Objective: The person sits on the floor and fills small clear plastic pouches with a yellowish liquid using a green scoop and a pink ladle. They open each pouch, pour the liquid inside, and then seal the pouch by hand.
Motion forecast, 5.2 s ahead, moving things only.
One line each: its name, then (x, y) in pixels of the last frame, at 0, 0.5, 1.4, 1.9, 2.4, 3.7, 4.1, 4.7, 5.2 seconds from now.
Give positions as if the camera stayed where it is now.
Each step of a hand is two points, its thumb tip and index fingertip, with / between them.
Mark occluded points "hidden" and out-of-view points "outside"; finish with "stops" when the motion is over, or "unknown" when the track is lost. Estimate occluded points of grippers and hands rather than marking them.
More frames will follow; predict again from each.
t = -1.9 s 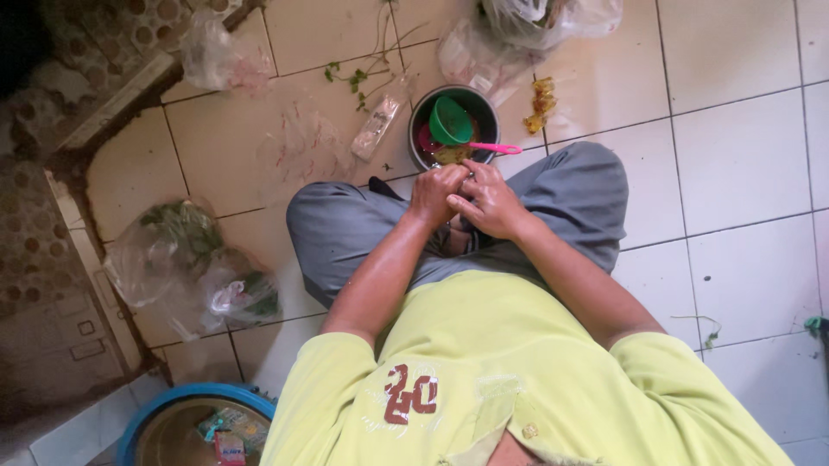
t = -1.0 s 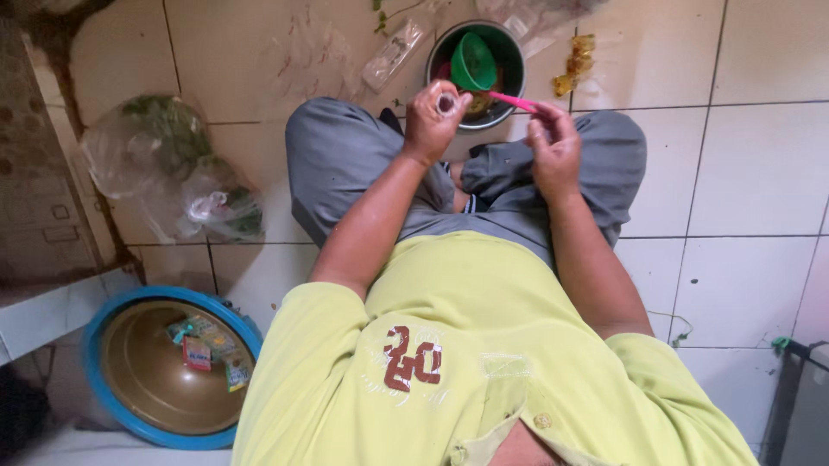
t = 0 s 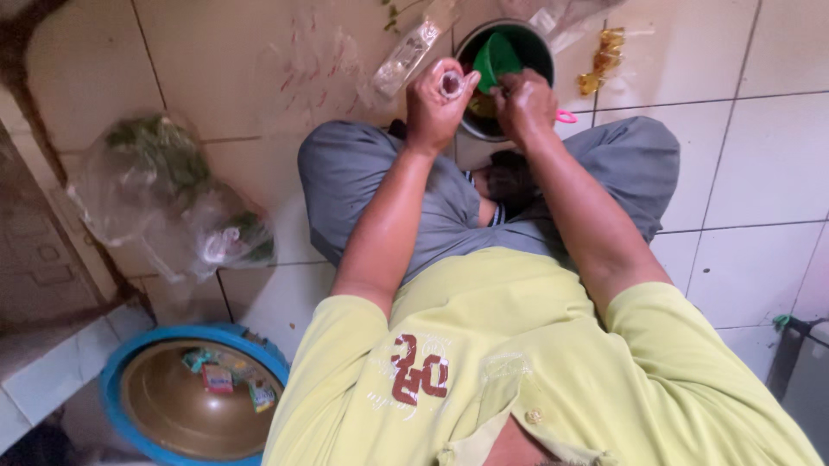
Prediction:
green plastic funnel: (496, 61) (505, 97) (575, 92) (528, 111) (531, 100) (489, 69) (490, 74) (492, 81) (492, 87)
pink plastic ladle: (562, 115) (562, 115) (562, 115) (562, 115) (562, 115) (552, 89) (559, 89) (562, 94) (563, 100)
small clear plastic pouch: (449, 84) (445, 83) (466, 92) (481, 99) (491, 95) hidden hidden hidden hidden
left hand: (477, 73)/(459, 76) (468, 87)/(454, 75) (483, 98)/(469, 81) (487, 110)/(484, 84) (485, 106)/(492, 78) (477, 78)/(473, 69) stops
right hand: (494, 91)/(501, 81) (494, 130)/(494, 125) (572, 114)/(573, 119) (539, 134)/(543, 133) (542, 127)/(550, 127) (563, 106)/(562, 100) (577, 104)/(575, 99) (580, 113)/(580, 106) (582, 112)/(582, 107)

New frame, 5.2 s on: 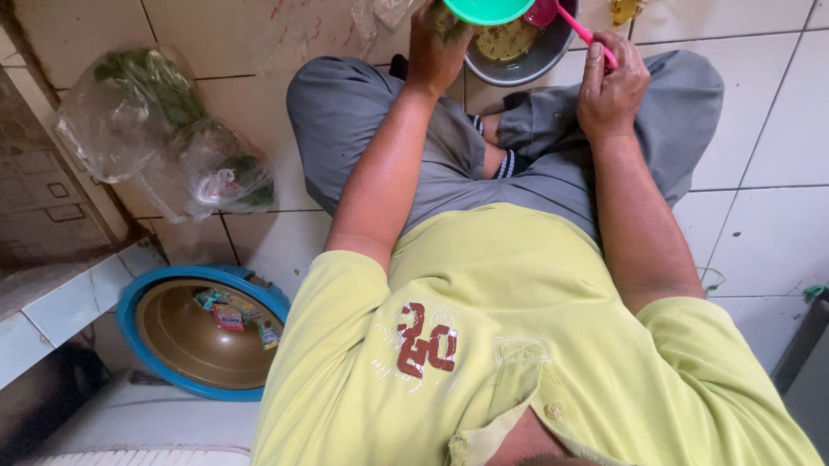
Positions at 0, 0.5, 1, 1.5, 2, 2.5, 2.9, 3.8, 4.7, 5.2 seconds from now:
green plastic funnel: (490, 6) (493, 9) outside outside outside outside outside outside outside outside
pink plastic ladle: (573, 25) (546, 29) (544, 44) (576, 34) (568, 37) outside outside (579, 23) outside (517, 14)
left hand: (479, 10)/outside (482, 9)/outside (479, 4)/outside outside outside outside (509, 13)/outside (515, 24)/outside outside outside
right hand: (598, 43)/(598, 37) (586, 35)/(579, 35) (604, 38)/(590, 39) (648, 30)/(632, 30) (633, 34)/(620, 36) (766, 4)/(741, 10) (787, 15)/(755, 19) (639, 96)/(634, 83) outside outside

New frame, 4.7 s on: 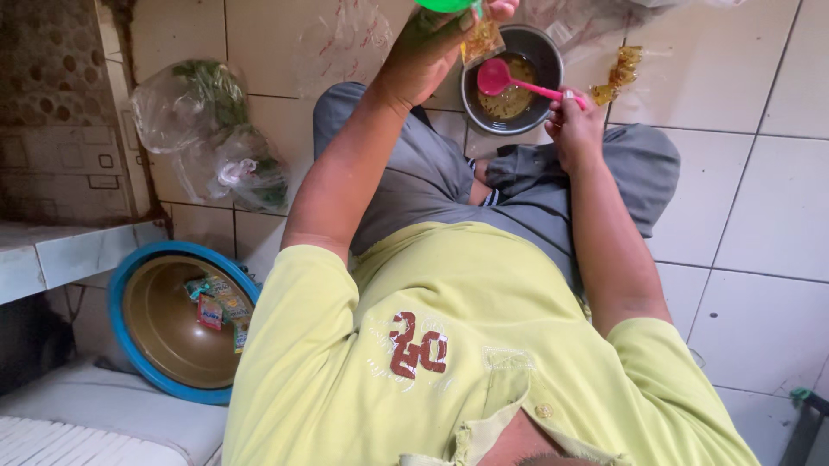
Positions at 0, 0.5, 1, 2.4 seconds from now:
green plastic funnel: (447, 4) (481, 22) (504, 80) (526, 120)
pink plastic ladle: (528, 87) (526, 98) (574, 110) (574, 110)
small clear plastic pouch: (481, 40) hidden hidden (491, 89)
left hand: (474, 14)/(501, 6) (498, 61)/(510, 39) (492, 105)/(489, 93) (498, 91)/(495, 80)
right hand: (569, 88)/(559, 83) (564, 92)/(587, 81) (500, 160)/(528, 114) (533, 151)/(536, 145)

